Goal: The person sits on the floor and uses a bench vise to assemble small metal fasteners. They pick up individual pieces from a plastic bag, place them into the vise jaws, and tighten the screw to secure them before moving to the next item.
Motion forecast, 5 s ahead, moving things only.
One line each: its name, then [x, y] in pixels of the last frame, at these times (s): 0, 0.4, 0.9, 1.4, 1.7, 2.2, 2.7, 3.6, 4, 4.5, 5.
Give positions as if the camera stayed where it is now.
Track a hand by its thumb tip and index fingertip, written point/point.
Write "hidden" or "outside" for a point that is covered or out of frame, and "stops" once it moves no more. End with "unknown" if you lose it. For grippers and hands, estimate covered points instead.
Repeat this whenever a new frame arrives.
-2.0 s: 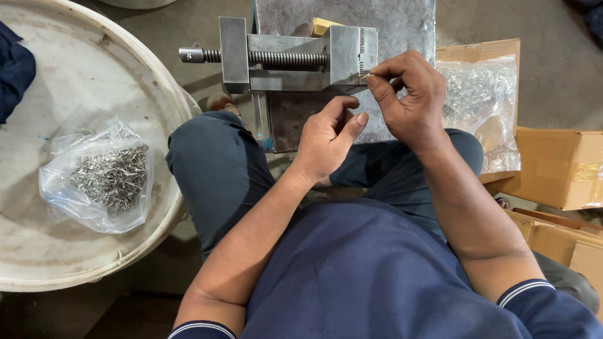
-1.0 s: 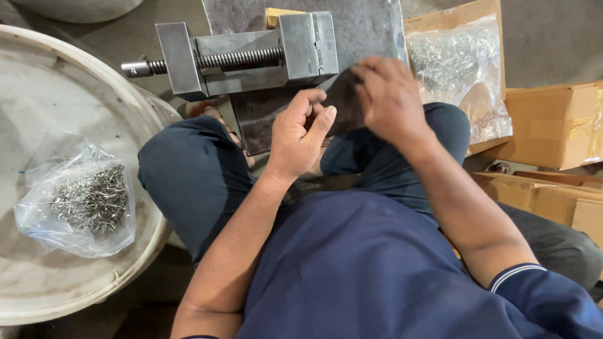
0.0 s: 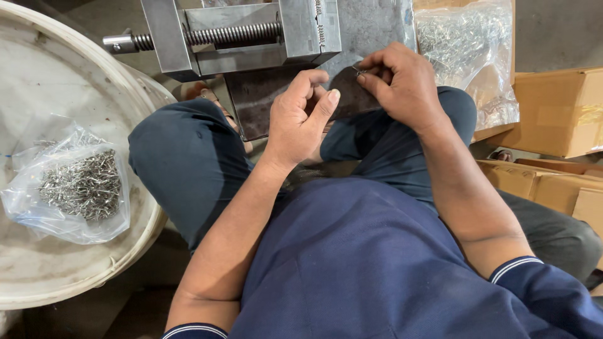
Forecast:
small metal pin: hidden hidden hidden [363, 67] [351, 90] [335, 80] [334, 45] hidden hidden hidden hidden
small metal pin: hidden hidden hidden hidden hidden hidden hidden hidden hidden [358, 70] [347, 87]
left hand: [336, 94]/[330, 82] [336, 92]/[329, 83] [338, 95]/[331, 85] [338, 95]/[331, 84] [342, 95]/[337, 87] [325, 84]/[334, 93] [339, 86]/[337, 80] [331, 94]/[326, 85] [337, 97]/[329, 87] stops
right hand: [360, 79]/[367, 64] [368, 75]/[365, 60] [363, 72]/[367, 64] [369, 70]/[373, 65] [358, 90]/[362, 83] [343, 80]/[347, 73] [342, 46]/[341, 41] [388, 62]/[391, 54] [367, 79]/[370, 70] [359, 76]/[363, 72] [362, 84]/[359, 88]

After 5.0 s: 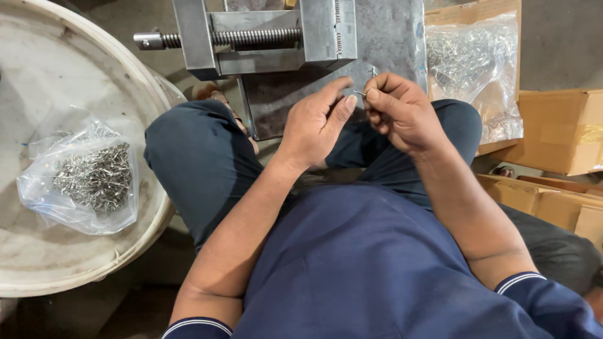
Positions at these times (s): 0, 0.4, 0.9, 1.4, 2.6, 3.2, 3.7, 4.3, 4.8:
small metal pin: [360, 93] [353, 95] [352, 56] [352, 53] [352, 49] hidden hidden hidden hidden
small metal pin: hidden hidden hidden hidden hidden [377, 76] [375, 88] [355, 101] [352, 53]
left hand: [352, 100]/[349, 82] [349, 95]/[348, 105] [350, 93]/[351, 88] [358, 98]/[353, 88] [358, 100]/[351, 86] [348, 102]/[342, 92] [353, 107]/[349, 91] [349, 103]/[349, 107] [354, 99]/[349, 90]
right hand: [374, 91]/[371, 94] [357, 98]/[361, 91] [359, 54]/[365, 53] [360, 51]/[366, 49] [358, 49]/[363, 43] [394, 71]/[395, 64] [379, 94]/[383, 90] [362, 100]/[366, 96] [359, 54]/[363, 49]

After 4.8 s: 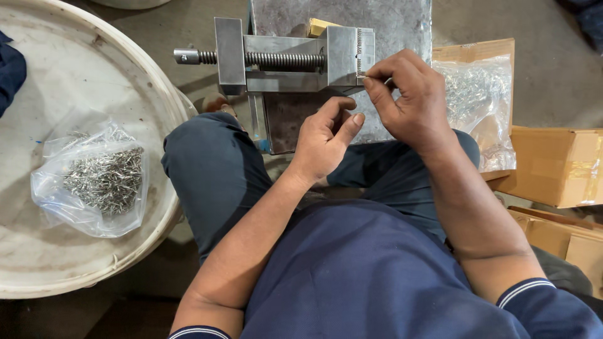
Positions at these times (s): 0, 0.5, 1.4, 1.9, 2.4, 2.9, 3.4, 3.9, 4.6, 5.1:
small metal pin: hidden hidden hidden [369, 100] [365, 112] [360, 121] [361, 82] [361, 85] hidden hidden
left hand: [362, 117]/[356, 110] [353, 115]/[348, 108] [353, 121]/[348, 111] [352, 119]/[349, 105] [359, 125]/[353, 107] [359, 126]/[358, 122] [362, 125]/[358, 109] [362, 128]/[357, 112] [337, 122]/[336, 105] [355, 109]/[355, 96]
right hand: [368, 78]/[371, 75] [395, 84]/[398, 79] [367, 103]/[374, 103] [375, 102]/[377, 96] [374, 105]/[373, 104] [367, 123]/[368, 117] [372, 82]/[375, 78] [366, 86]/[368, 81] [475, 138]/[476, 133] [446, 152]/[454, 146]

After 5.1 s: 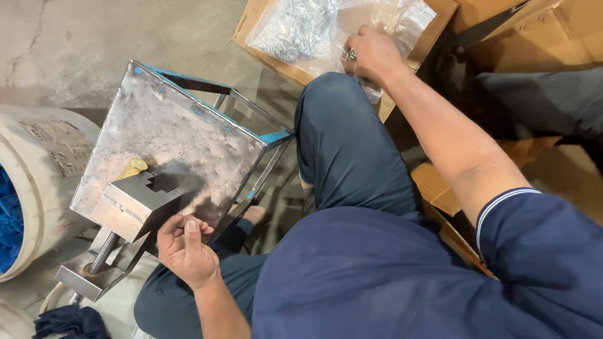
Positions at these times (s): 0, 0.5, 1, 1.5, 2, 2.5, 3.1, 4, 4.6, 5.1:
small bunch of metal pins: [350, 56] [351, 62] [353, 60] [355, 59] [365, 31] [219, 136] [198, 170] [201, 159] stops
small metal pin: hidden hidden hidden hidden hidden hidden hidden [211, 146] [217, 169] [189, 207]
left hand: [191, 222]/[181, 216] [195, 216]/[185, 211] [196, 212]/[186, 207] [196, 212]/[188, 206] [192, 213]/[183, 207] [194, 217]/[187, 211] [200, 215]/[193, 211] [204, 206]/[199, 201] [196, 208]/[191, 198] [186, 213]/[198, 210]
right hand: [346, 67]/[349, 49] [351, 67]/[351, 61] [352, 68]/[351, 65] [356, 58]/[358, 51] [364, 25]/[369, 17] [227, 138]/[221, 131] [201, 165]/[197, 160] [214, 143]/[208, 139] [217, 164]/[219, 162] [190, 207]/[189, 202]

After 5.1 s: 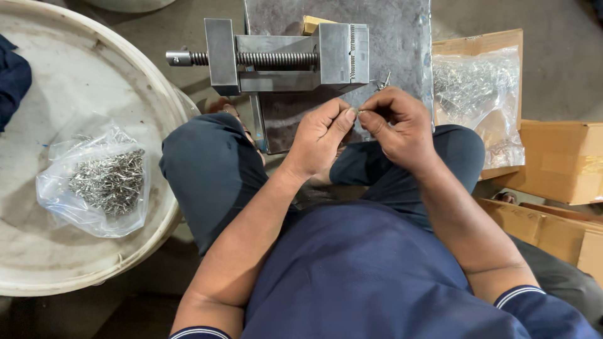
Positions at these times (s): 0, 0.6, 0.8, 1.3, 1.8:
small metal pin: [358, 111] [357, 77] [355, 74] hidden hidden
left hand: [353, 112]/[354, 121] [362, 113]/[362, 89] [363, 115]/[362, 89] [358, 119]/[355, 103] [362, 121]/[358, 106]
right hand: [362, 114]/[368, 109] [364, 76]/[368, 72] [361, 76]/[362, 69] [407, 92]/[409, 85] [397, 109]/[400, 102]

